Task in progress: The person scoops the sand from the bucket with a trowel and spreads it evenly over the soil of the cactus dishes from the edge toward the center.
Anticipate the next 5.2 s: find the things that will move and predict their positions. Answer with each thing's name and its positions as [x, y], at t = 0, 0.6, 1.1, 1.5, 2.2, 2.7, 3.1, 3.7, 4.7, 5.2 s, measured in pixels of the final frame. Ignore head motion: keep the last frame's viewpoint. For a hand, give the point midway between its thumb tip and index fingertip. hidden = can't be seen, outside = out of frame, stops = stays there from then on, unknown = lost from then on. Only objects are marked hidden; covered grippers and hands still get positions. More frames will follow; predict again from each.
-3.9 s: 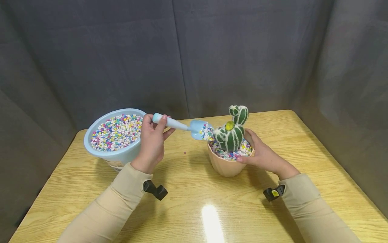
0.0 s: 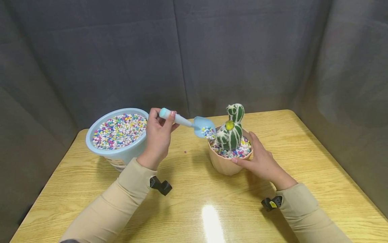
light blue plastic trowel: [188, 123] [189, 122] [191, 120] [192, 120] [198, 119] [162, 116] [101, 117] [75, 131] [96, 135] [104, 132]
left hand: [174, 114] [176, 113] [179, 112] [181, 113] [189, 116] [141, 110] [78, 113] [51, 126] [79, 126] [90, 126]

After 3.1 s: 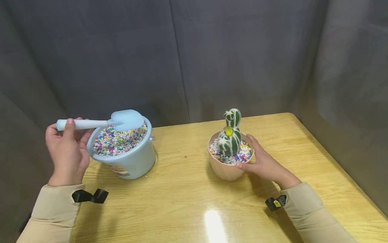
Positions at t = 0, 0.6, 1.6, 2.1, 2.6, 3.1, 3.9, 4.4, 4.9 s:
light blue plastic trowel: [101, 124] [76, 137] [97, 141] [104, 138] [103, 136] [104, 134] [104, 133] [99, 135] [99, 133]
left hand: [79, 119] [53, 133] [80, 132] [91, 133] [89, 131] [89, 127] [89, 129] [84, 130] [84, 129]

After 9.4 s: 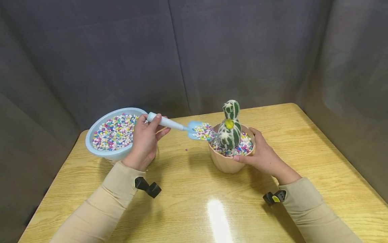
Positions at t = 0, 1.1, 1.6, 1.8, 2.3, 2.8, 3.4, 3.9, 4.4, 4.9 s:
left hand: [161, 116] [162, 115] [163, 115] [163, 115] [164, 114] [165, 114] [166, 114] [168, 113] stops

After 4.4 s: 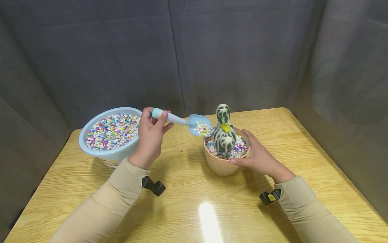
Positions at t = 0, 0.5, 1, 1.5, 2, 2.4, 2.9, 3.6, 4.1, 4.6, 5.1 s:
light blue plastic trowel: [184, 122] [184, 122] [184, 122] [185, 122] [184, 121] [187, 119] [191, 118] [182, 115] [141, 117] [104, 126] [96, 133]
left hand: [168, 113] [169, 113] [169, 113] [170, 113] [171, 112] [175, 112] [180, 114] [168, 112] [114, 116] [79, 129] [71, 136]

